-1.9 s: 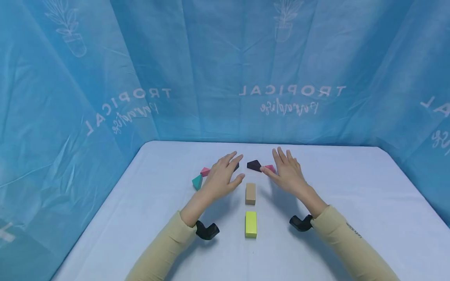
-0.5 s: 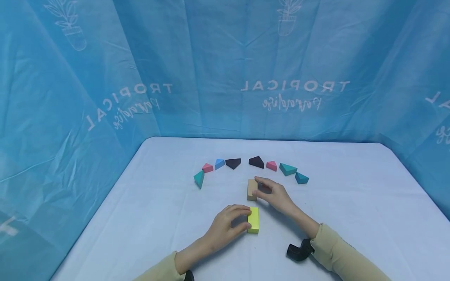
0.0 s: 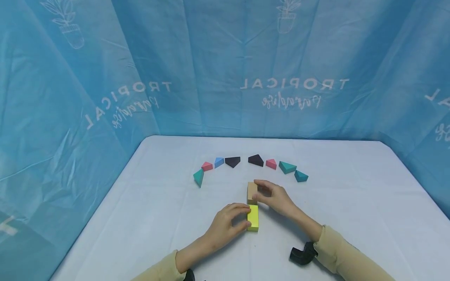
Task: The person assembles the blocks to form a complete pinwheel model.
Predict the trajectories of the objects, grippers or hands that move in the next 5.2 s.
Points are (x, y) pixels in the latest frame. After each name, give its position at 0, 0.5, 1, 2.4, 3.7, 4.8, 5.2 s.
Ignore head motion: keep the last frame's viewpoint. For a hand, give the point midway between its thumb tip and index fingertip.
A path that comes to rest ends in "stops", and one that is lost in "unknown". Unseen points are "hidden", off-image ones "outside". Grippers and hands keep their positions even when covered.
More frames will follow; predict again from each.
small dark teal-blue triangular block: (301, 176) (301, 176) (301, 176) (300, 176) (300, 173) (250, 176) (249, 180)
right hand: (247, 188) (246, 192) (249, 189) (296, 173) (296, 172) (246, 175) (246, 178)

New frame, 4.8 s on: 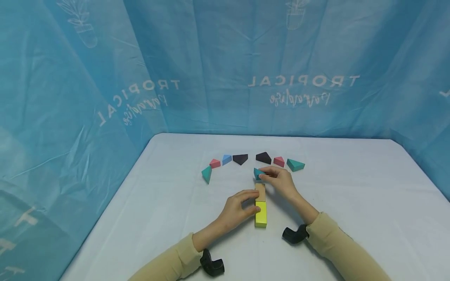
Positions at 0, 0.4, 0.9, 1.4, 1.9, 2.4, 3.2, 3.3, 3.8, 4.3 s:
large teal-green triangular block: (295, 165) (295, 165) (295, 165) (295, 165) (295, 165) (295, 165) (300, 160) (298, 157) (270, 168) (266, 175)
right hand: (254, 172) (254, 175) (251, 176) (251, 178) (264, 168) (293, 157) (294, 159) (293, 157) (264, 167) (261, 172)

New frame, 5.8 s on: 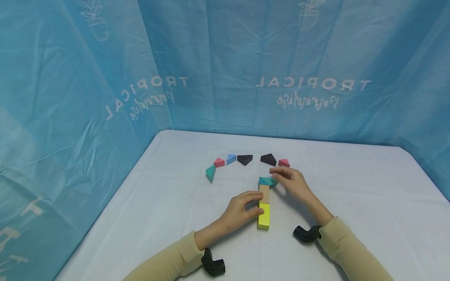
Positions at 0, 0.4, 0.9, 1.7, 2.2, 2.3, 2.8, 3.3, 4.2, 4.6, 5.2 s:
small pink triangular block: (284, 162) (284, 162) (284, 164) (288, 167) (281, 165) (276, 166) (265, 172) stops
right hand: (267, 171) (283, 157) (281, 160) (281, 162) (278, 161) (272, 163) (262, 166) (260, 169) (266, 158) stops

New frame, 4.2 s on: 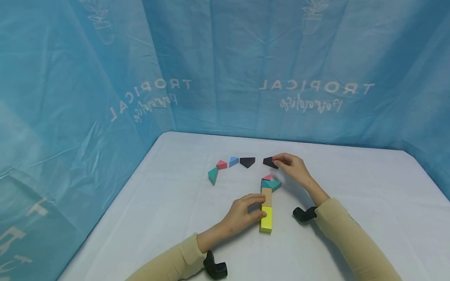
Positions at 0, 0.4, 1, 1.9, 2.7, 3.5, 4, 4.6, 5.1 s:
large black triangular block: (270, 162) (271, 162) (272, 161) (273, 162) (267, 170) (265, 172) stops
right hand: (268, 161) (269, 158) (269, 159) (267, 159) (262, 166) (260, 167) stops

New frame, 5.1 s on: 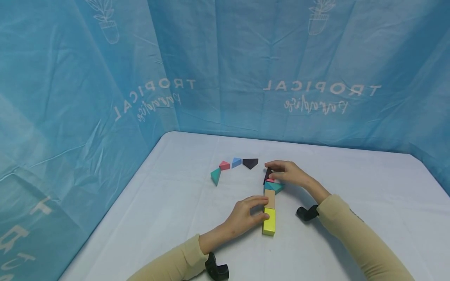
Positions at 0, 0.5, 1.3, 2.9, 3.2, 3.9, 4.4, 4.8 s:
right hand: (262, 170) (262, 170) (262, 168) (269, 173) (270, 177) (261, 175) stops

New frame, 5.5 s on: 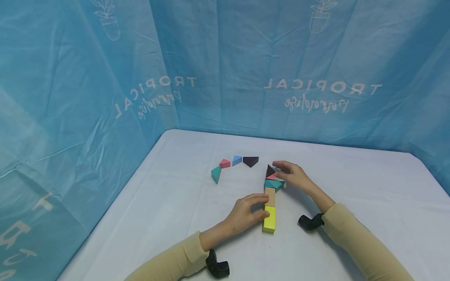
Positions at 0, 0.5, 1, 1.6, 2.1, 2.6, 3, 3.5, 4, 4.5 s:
small light blue triangular block: (237, 160) (237, 160) (237, 160) (237, 160) (237, 160) (237, 160) (237, 160) (237, 158) (236, 159) (250, 157)
right hand: (268, 168) (269, 166) (277, 184) (268, 205) stops

